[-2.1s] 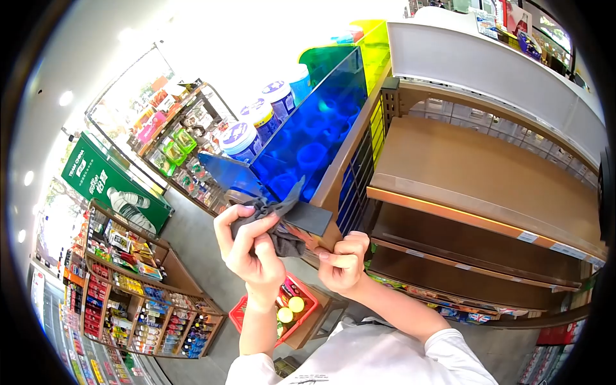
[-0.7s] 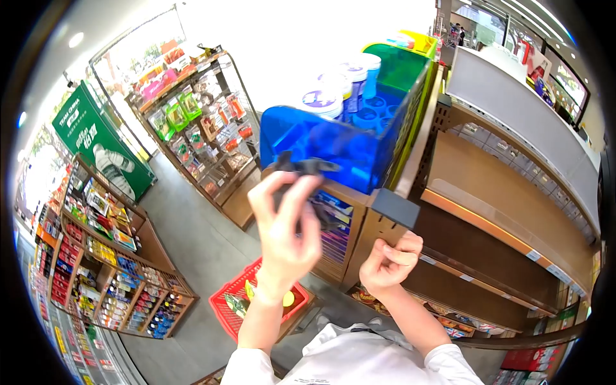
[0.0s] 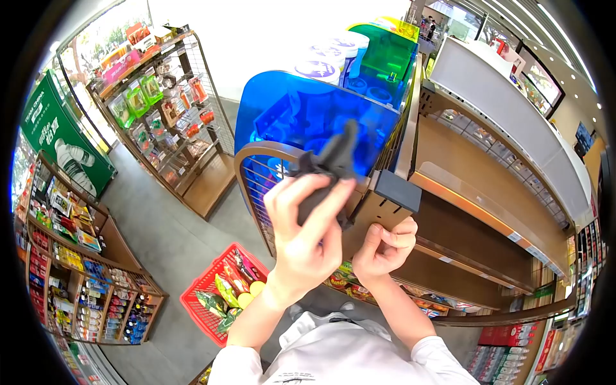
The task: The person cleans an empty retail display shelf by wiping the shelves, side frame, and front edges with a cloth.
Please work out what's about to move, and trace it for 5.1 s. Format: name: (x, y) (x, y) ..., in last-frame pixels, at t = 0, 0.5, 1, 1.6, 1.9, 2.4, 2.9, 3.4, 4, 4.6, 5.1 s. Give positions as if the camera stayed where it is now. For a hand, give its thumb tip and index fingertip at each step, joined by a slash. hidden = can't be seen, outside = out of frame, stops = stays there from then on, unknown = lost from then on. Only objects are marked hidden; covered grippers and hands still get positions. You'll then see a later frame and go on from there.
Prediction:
dark gray cleaning cloth: (326, 175) (332, 188) (352, 210) (362, 211) (388, 191) (386, 205) (407, 265) (487, 209) (479, 157) (440, 154) (428, 160)
left hand: (322, 210)/(344, 185) (326, 225)/(357, 198) (346, 237)/(378, 217) (359, 245)/(392, 225) (378, 237)/(413, 204) (376, 247)/(407, 218) (390, 281)/(418, 283) (475, 217)/(496, 215) (471, 158)/(473, 134) (447, 227)/(445, 190) (447, 232)/(447, 191)
right hand: (364, 224)/(380, 236) (362, 232)/(377, 238) (368, 246)/(379, 242) (371, 242)/(382, 241) (420, 229)/(436, 240) (422, 237)/(437, 248) (454, 235)/(465, 234) (494, 223)/(506, 212) (519, 223)/(524, 213) (440, 150)/(430, 135) (425, 155)/(421, 145)

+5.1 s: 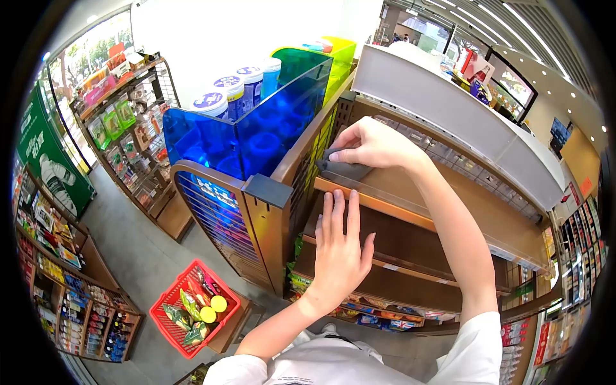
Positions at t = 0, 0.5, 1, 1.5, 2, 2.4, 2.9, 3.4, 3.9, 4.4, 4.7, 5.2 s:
dark gray cleaning cloth: (340, 167) (346, 172) (353, 176) (370, 180) (386, 185) (394, 190) (420, 202) (435, 208) (440, 209) (449, 213) (449, 214) (457, 216)
left hand: (368, 236)/(354, 193) (365, 235)/(352, 192) (362, 235)/(349, 192) (363, 235)/(348, 193) (373, 237)/(362, 196) (384, 243)/(382, 203) (387, 237)/(381, 202) (392, 229)/(382, 201) (435, 259)/(439, 228) stops
right hand: (332, 161)/(334, 153) (344, 170)/(343, 161) (355, 173)/(354, 166) (372, 181)/(370, 174) (385, 187)/(382, 179) (395, 190)/(392, 182) (424, 201)/(418, 195) (441, 208)/(434, 201) (446, 210)/(439, 205) (454, 215)/(448, 210) (455, 215)/(448, 210) (462, 218)/(455, 212)

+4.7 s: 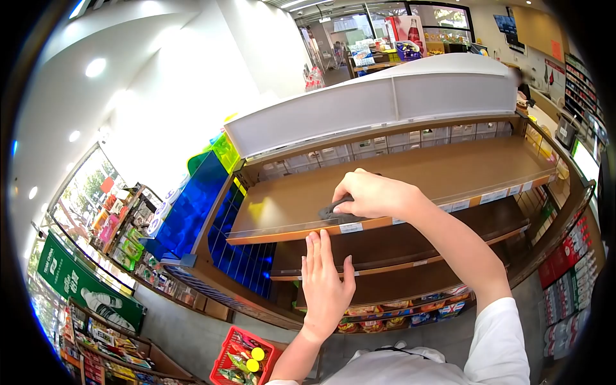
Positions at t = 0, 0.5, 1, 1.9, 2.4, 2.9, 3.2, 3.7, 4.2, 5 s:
dark gray cleaning cloth: (337, 212) (345, 209) (352, 208) (370, 206) (377, 204) (378, 204) (381, 205) (397, 200) (415, 197) (429, 196)
left hand: (344, 260)/(322, 233) (348, 259)/(322, 233) (349, 258)/(322, 232) (354, 258)/(323, 232) (370, 266)/(339, 234) unknown
right hand: (339, 211)/(340, 207) (347, 210)/(347, 206) (354, 208)/(355, 204) (373, 205)/(374, 200) (380, 204)/(380, 198) (383, 205)/(383, 200) (385, 205)/(385, 199) (398, 200)/(396, 192) (420, 197)/(415, 190) (435, 196)/(434, 192)

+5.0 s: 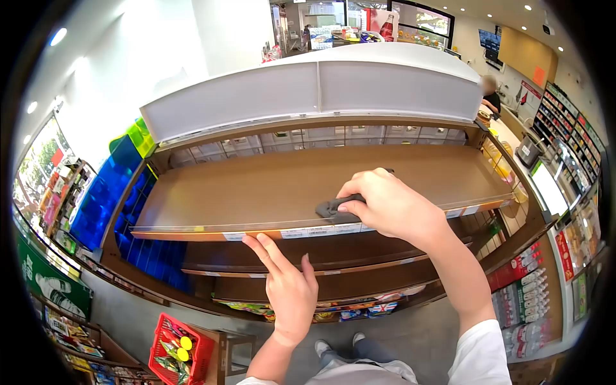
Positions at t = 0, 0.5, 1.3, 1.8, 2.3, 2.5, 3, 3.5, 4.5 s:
dark gray cleaning cloth: (338, 208) (342, 208) (384, 202) (390, 202) (426, 197) (436, 197) (452, 195) (456, 195) (492, 187)
left hand: (304, 257)/(260, 234) (301, 256)/(259, 235) (407, 280)/(406, 245) (404, 269)/(404, 229) (417, 265)/(401, 255) (418, 265)/(402, 254) (472, 267)/(469, 239) (457, 252)/(467, 215) (453, 251)/(464, 213)
right hand: (344, 210)/(346, 203) (350, 207)/(346, 200) (391, 202)/(385, 195) (394, 202)/(388, 194) (430, 194)/(425, 185) (443, 196)/(438, 191) (459, 197)/(453, 188) (461, 195)/(454, 187) (497, 190)/(495, 179)

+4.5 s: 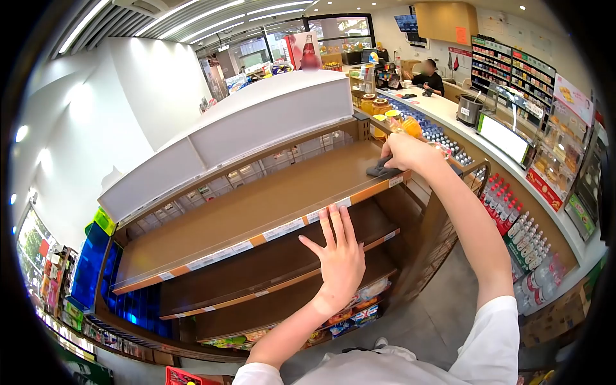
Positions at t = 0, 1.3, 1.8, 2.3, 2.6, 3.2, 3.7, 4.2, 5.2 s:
dark gray cleaning cloth: (383, 169) (310, 177) (132, 236) (133, 251) (128, 247) (108, 276) (113, 288) (114, 285) (118, 279)
left hand: (358, 246)/(341, 209) (327, 256)/(318, 235) (207, 301)/(201, 296) (179, 310)/(173, 307) (180, 304)/(174, 302) (151, 294)/(122, 283) (155, 294)/(133, 285) (156, 293)/(130, 282) (153, 292)/(127, 282)
right hand: (388, 170)/(386, 160) (335, 168)/(326, 149) (144, 224)/(122, 225) (126, 243)/(124, 240) (122, 239)/(119, 236) (110, 268)/(101, 271) (116, 295)/(109, 286) (114, 290)/(110, 283) (119, 285)/(119, 276)

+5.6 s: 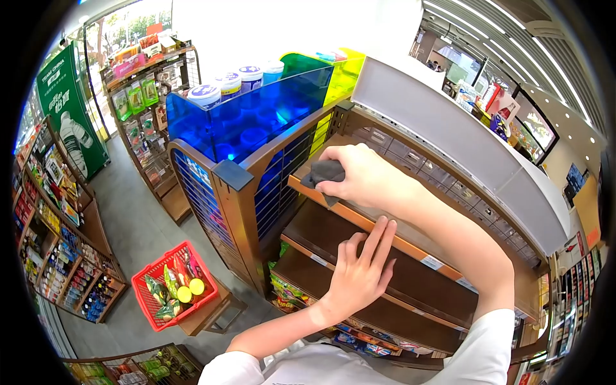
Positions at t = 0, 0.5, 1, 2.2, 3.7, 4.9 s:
dark gray cleaning cloth: (325, 176) (337, 182) (339, 186) (363, 202) (392, 219) (410, 229)
left hand: (387, 262)/(390, 226) (382, 259)/(389, 226) (326, 204)/(321, 168) (343, 214)/(344, 182) (348, 219)/(354, 190) (364, 224)/(372, 202)
right hand: (322, 189)/(328, 173) (334, 198)/(334, 177) (336, 200)/(335, 177) (359, 218)/(357, 191) (391, 235)/(389, 208) (408, 244)/(407, 218)

